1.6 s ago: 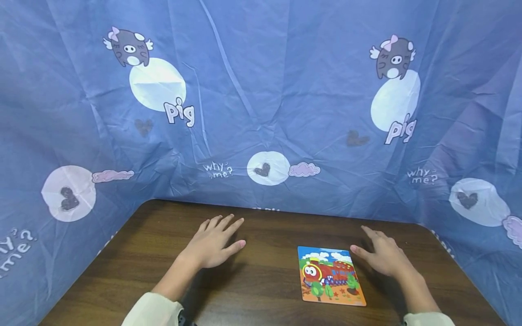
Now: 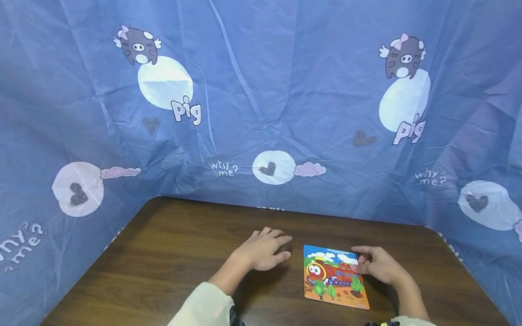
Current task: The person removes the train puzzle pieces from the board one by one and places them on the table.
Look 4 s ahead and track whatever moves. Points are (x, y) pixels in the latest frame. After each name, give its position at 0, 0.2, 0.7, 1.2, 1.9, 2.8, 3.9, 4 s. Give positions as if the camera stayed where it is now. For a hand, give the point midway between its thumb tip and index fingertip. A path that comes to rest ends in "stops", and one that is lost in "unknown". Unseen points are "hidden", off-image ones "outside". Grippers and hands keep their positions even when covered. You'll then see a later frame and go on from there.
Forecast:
left hand: (287, 241) (293, 246) (306, 255) stops
right hand: (345, 254) (345, 254) (345, 255) (345, 255) (346, 254) (344, 254) (336, 261) (336, 261)

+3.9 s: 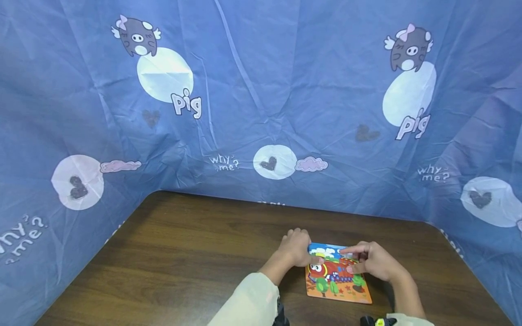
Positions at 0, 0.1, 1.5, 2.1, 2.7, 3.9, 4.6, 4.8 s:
corner puzzle piece with sky and green hill: (316, 253) (316, 253) (318, 250) (303, 242) (272, 230) (229, 229) stops
left hand: (310, 249) (310, 249) (309, 243) (295, 234) (265, 223) (225, 222) (230, 221) (240, 221)

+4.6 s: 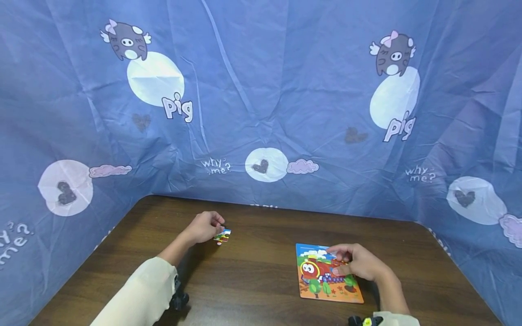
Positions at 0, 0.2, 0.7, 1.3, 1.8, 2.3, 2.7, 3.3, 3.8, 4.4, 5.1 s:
left hand: (223, 224) (232, 224) (269, 232) (302, 249) (307, 255) (308, 255) (308, 255) (310, 254) (309, 249) stops

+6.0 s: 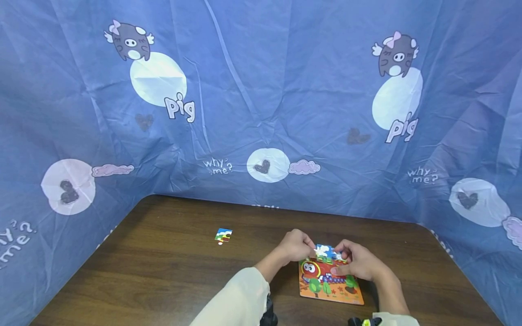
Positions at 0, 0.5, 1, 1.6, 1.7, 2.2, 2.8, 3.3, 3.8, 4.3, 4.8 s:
edge puzzle piece with white cloud: (323, 251) (304, 243) (280, 236) (252, 232) (250, 232) (246, 237) stops
left hand: (310, 248) (292, 240) (268, 233) (242, 229) (240, 229) (236, 231) (234, 231) (239, 229) (265, 233) (291, 236) (319, 251)

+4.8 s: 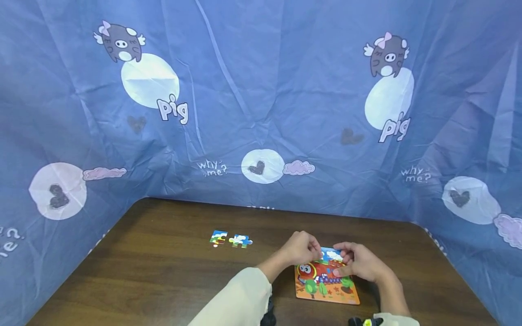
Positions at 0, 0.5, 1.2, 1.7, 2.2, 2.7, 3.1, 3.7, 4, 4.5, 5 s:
corner puzzle piece with cloud and red train carriage: (336, 257) (336, 257) (337, 257) (338, 257) (338, 255) (337, 256) (323, 251) (285, 242) (273, 243) (266, 243) (267, 243)
left hand: (315, 251) (325, 260) (325, 260) (324, 260) (324, 260) (324, 258) (313, 253) (278, 244) (266, 245) stops

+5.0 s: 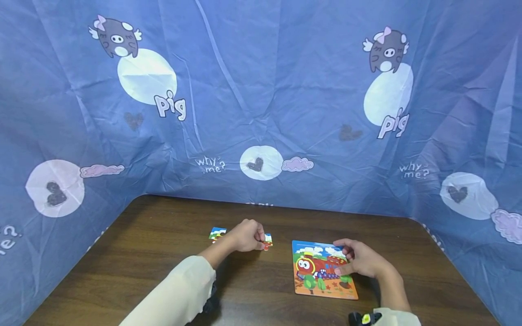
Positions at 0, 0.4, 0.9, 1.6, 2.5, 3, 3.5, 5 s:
puzzle piece with train face: (305, 266) (305, 266) (305, 266) (304, 265) (305, 266) (305, 266) (306, 264) (267, 250)
left hand: (261, 241) (276, 246) (296, 258) (297, 261) (297, 260) (297, 260) (297, 258) (259, 240)
right hand: (328, 253) (328, 253) (328, 253) (327, 252) (324, 258) (316, 261) stops

